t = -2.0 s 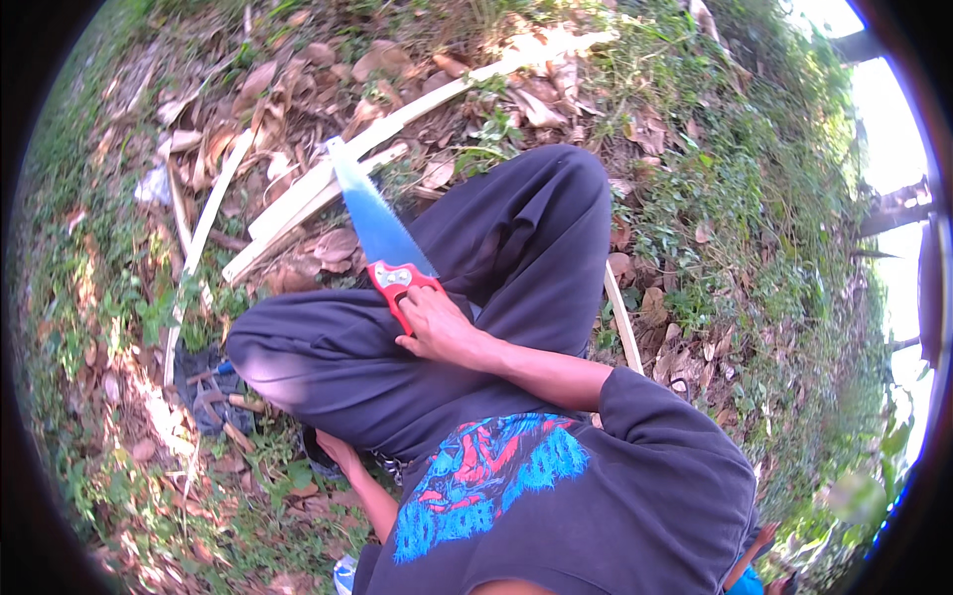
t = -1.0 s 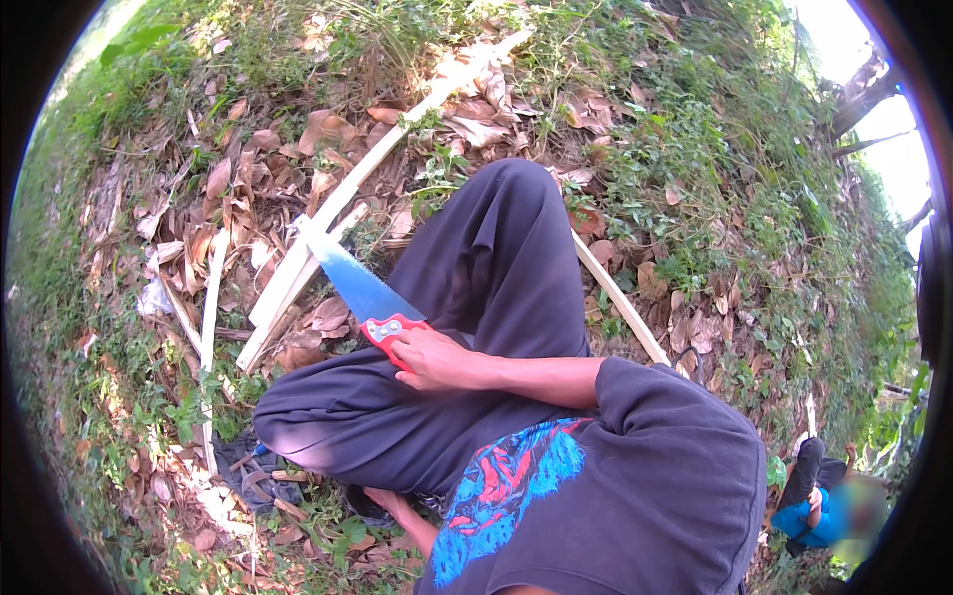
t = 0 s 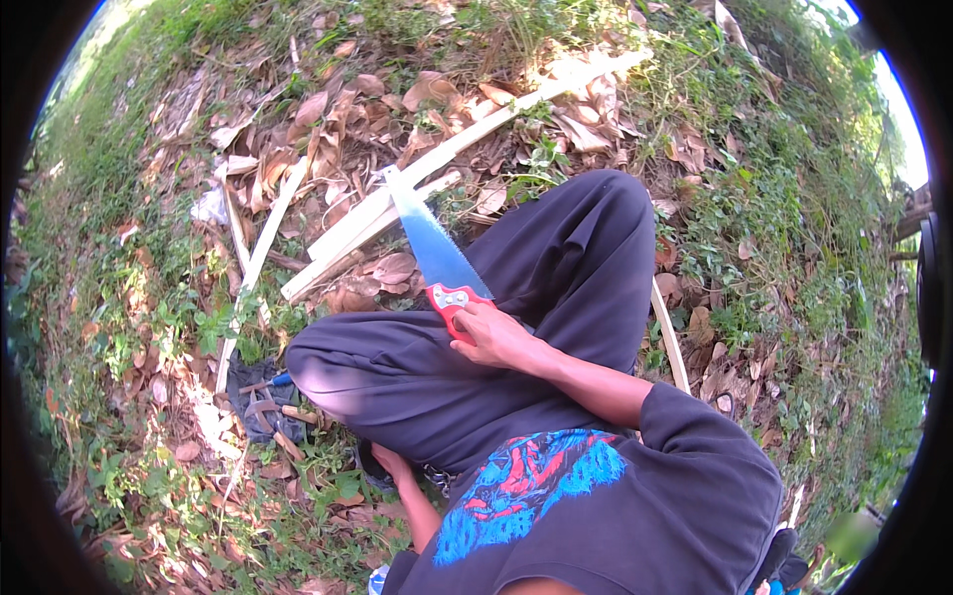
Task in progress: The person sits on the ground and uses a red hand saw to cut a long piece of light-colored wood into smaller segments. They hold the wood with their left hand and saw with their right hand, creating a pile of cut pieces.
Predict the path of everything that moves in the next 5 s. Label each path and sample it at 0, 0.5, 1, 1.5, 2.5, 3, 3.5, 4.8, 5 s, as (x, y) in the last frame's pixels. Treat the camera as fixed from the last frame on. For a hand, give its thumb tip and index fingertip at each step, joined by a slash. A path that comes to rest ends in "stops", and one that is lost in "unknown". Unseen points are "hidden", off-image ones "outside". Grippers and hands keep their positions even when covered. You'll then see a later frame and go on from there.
small bunch of nails: hidden hidden hidden (463, 289) (676, 257) (757, 364) hidden hidden hidden
left hand: (385, 431)/(381, 427) (364, 443)/(375, 446) (329, 433)/(342, 440) (408, 289)/(436, 292) (310, 285)/(344, 291) (343, 246)/(358, 258) (322, 207)/(333, 221) (317, 237)/(319, 247) (315, 236)/(317, 247)
right hand: (455, 346)/(460, 327) (460, 343)/(464, 323) (442, 304)/(425, 326) (465, 238)/(459, 256) (691, 214)/(693, 238) (765, 367)/(768, 365) (752, 528)/(758, 521) (724, 591)/(721, 582) outside/(716, 587)

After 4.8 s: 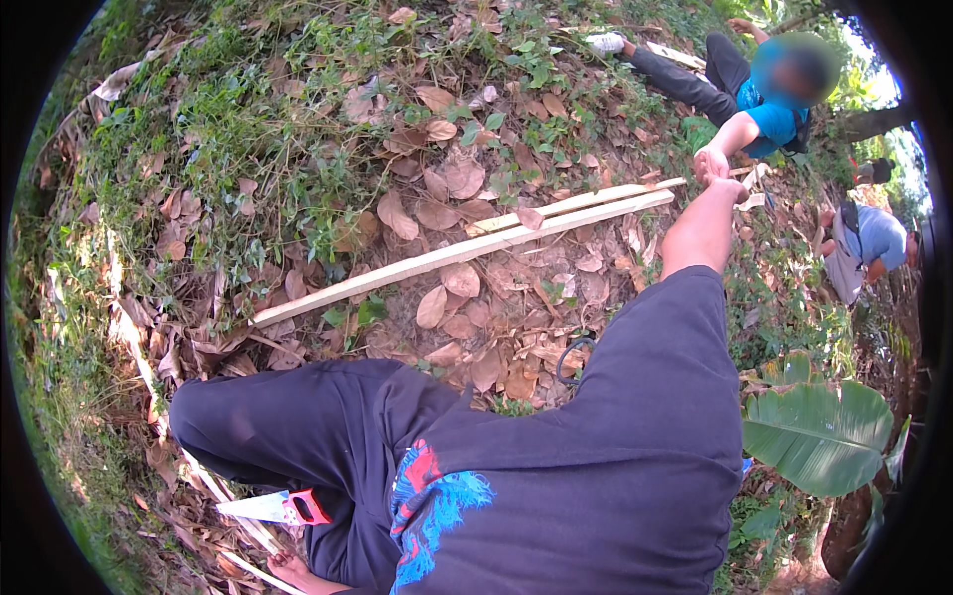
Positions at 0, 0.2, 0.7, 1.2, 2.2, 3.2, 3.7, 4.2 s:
hand saw with red handle: (277, 507) (277, 507) (277, 507) (269, 500) (207, 502) (242, 504) (248, 498) (252, 495)
short light-colored wood strip: (248, 514) (248, 514) (248, 514) (243, 505) (241, 504) (245, 487) stops
left hand: (276, 551)/(284, 552) (276, 552)/(283, 554) (266, 564)/(271, 562) (276, 535)/(279, 536) (254, 524)/(254, 524) (256, 515)/(257, 520) (253, 512)/(255, 519) (250, 509)/(255, 519)
right hand: (742, 197)/(728, 194) (746, 201)/(732, 199) (656, 120)/(656, 120) (310, 508)/(286, 504) (224, 521)/(230, 515) (266, 525)/(277, 518) (278, 517)/(286, 507) (281, 515)/(291, 509)

